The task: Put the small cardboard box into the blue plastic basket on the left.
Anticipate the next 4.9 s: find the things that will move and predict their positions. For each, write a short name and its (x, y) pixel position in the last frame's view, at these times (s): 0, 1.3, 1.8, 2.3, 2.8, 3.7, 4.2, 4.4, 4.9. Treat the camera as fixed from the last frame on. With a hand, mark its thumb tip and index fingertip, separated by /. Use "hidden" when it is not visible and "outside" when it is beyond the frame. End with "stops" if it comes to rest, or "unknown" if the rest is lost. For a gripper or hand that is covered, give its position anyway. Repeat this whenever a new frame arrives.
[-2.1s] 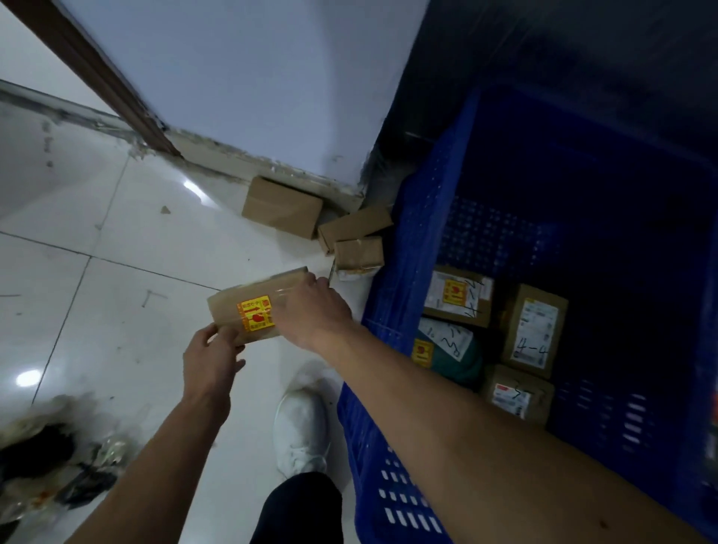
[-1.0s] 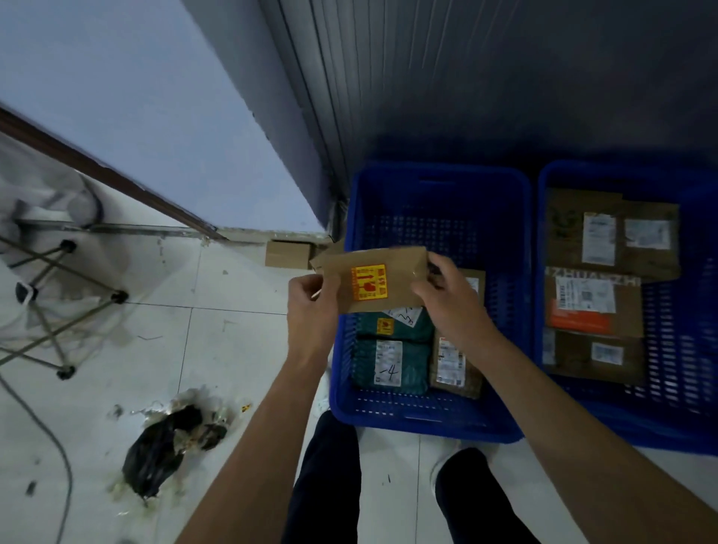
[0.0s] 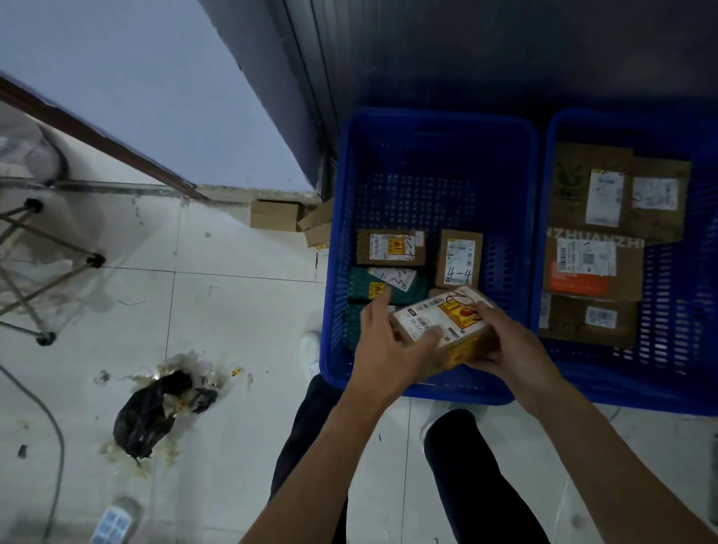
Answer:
small cardboard box with yellow fragile stickers: (443, 325) (365, 319) (356, 319) (359, 328) stops
left hand: (441, 330)/(394, 285) (370, 333)/(356, 322) (365, 339)/(365, 328) (367, 347)/(373, 343) (335, 346)/(349, 368) outside outside (39, 252)/(74, 262) (261, 250)/(272, 253)
right hand: (475, 305)/(467, 313) (372, 335)/(372, 336) (367, 325)/(365, 296) (375, 328)/(388, 292) (426, 355)/(433, 305) (260, 365)/(316, 386) (104, 356)/(124, 395) (171, 333)/(169, 378) (271, 278)/(296, 266)

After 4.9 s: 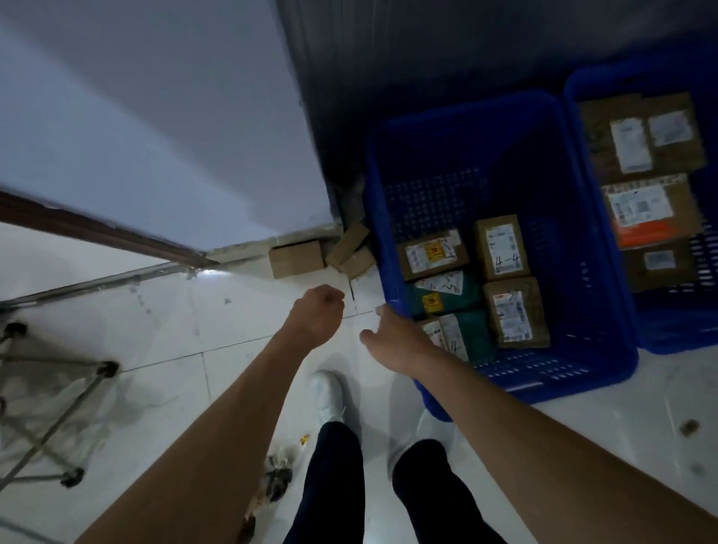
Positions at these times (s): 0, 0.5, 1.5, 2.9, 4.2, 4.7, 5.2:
small cardboard box with white label and yellow sticker: (358, 262) (352, 264) (343, 276) hidden hidden outside (556, 319)
left hand: (339, 299)/(345, 299) (340, 283)/(342, 286) (315, 262)/(312, 275) unknown
right hand: (364, 326)/(377, 304) (351, 271)/(365, 242) (361, 272)/(367, 266) unknown

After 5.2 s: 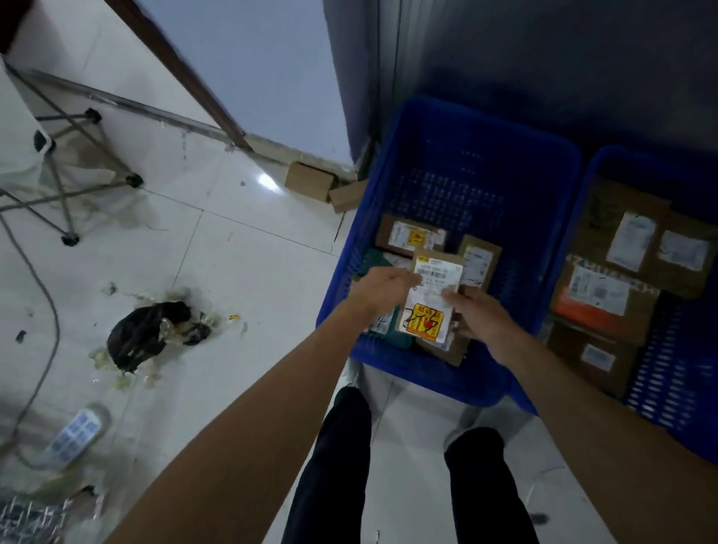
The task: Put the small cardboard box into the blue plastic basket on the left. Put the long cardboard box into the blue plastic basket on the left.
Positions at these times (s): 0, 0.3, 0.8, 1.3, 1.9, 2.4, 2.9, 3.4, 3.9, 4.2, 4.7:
small cardboard box with white label and yellow sticker: (430, 297) (404, 311) (388, 316) stops
long cardboard box marked 4-3: (309, 182) (309, 182) (309, 182) (309, 182) (309, 182) (309, 182) (309, 182) (308, 183) (291, 191) (271, 181) (352, 116)
left hand: (423, 278)/(414, 287) (400, 297)/(395, 302) (381, 304)/(377, 309) (373, 318)/(371, 329) (333, 298)/(336, 309) (274, 225)/(281, 238) (274, 203)/(270, 197) (287, 196)/(286, 188) (262, 183)/(259, 186) (225, 158)/(221, 162) outside/(187, 16)
right hand: (442, 291)/(441, 291) (410, 305)/(412, 305) (379, 313)/(399, 320) (400, 301)/(429, 302) (395, 320)/(405, 350) (330, 222)/(341, 243) (297, 204)/(302, 214) (312, 193)/(318, 196) (300, 191)/(310, 191) (293, 180)/(312, 178) (501, 145)/(533, 52)

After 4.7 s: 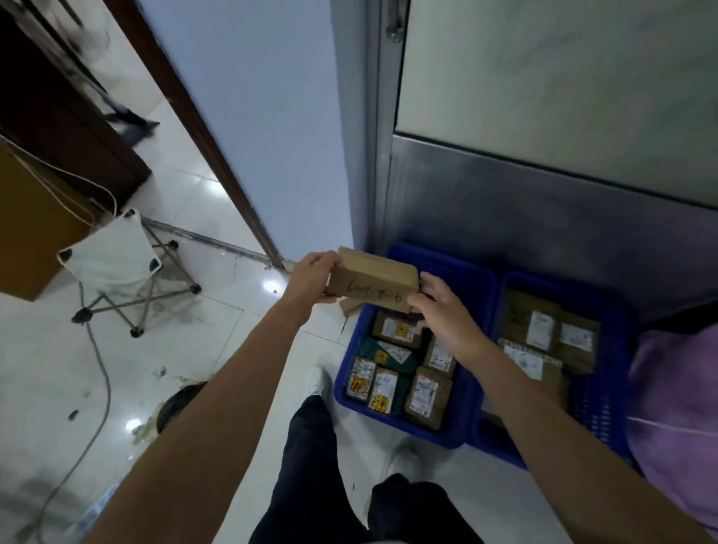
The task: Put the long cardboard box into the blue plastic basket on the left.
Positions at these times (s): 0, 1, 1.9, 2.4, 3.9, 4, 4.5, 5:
long cardboard box marked 4-3: (375, 279) (456, 296) (444, 300) (466, 333) (406, 399) stops
left hand: (338, 256)/(337, 259) (408, 249)/(414, 273) (400, 323)/(401, 307) (461, 361)/(444, 356) (399, 400)/(396, 393) (398, 400)/(395, 392) (398, 398)/(391, 391) (401, 389)/(397, 388)
right hand: (408, 292)/(419, 270) (489, 339)/(501, 331) (528, 247)/(508, 272) (476, 342)/(481, 334) (411, 403)/(411, 400) (412, 405)/(413, 401) (412, 404)/(417, 406) (430, 404)/(432, 410)

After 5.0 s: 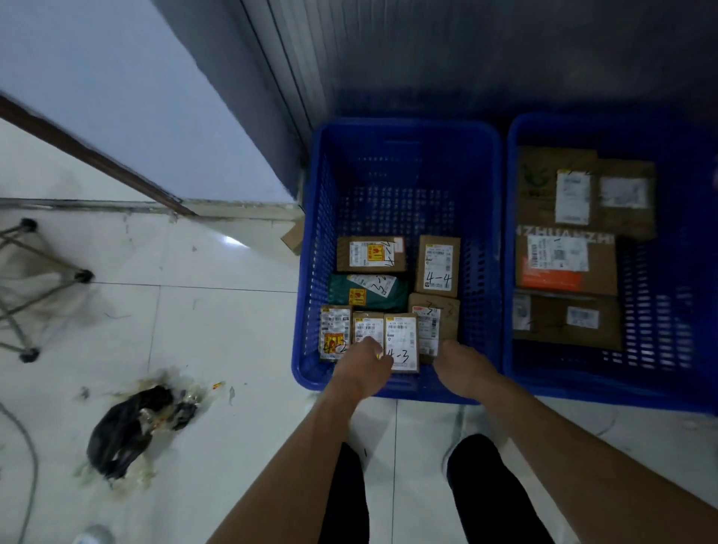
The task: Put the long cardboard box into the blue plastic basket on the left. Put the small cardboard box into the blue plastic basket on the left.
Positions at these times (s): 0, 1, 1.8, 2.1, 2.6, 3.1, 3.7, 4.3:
small flat cardboard box marked 4-2: (294, 237) (294, 237) (294, 237) (294, 227) (295, 227) (255, 222) (19, 142) hidden
left hand: (385, 354)/(380, 350) outside (246, 240)/(251, 235) (276, 222)/(281, 224) (277, 237)/(279, 243) (236, 229)/(247, 240) (22, 147)/(99, 177) unknown
right hand: (437, 358)/(442, 365) (229, 311)/(265, 339) (257, 231)/(277, 250) (305, 222)/(310, 237) (302, 227)/(301, 238) (263, 218)/(263, 233) (165, 133)/(199, 126) unknown

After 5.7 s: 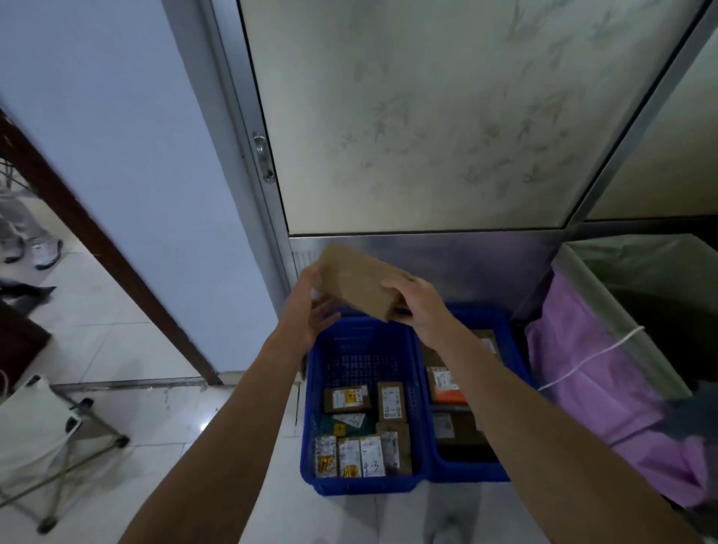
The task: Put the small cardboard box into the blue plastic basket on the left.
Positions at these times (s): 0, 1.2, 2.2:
small flat cardboard box marked 4-2: (359, 280) (381, 408) (400, 457)
left hand: (325, 261)/(331, 283) (377, 407)/(374, 401) (377, 455)/(380, 431)
right hand: (381, 281)/(386, 280) (382, 410)/(395, 376) (397, 460)/(401, 431)

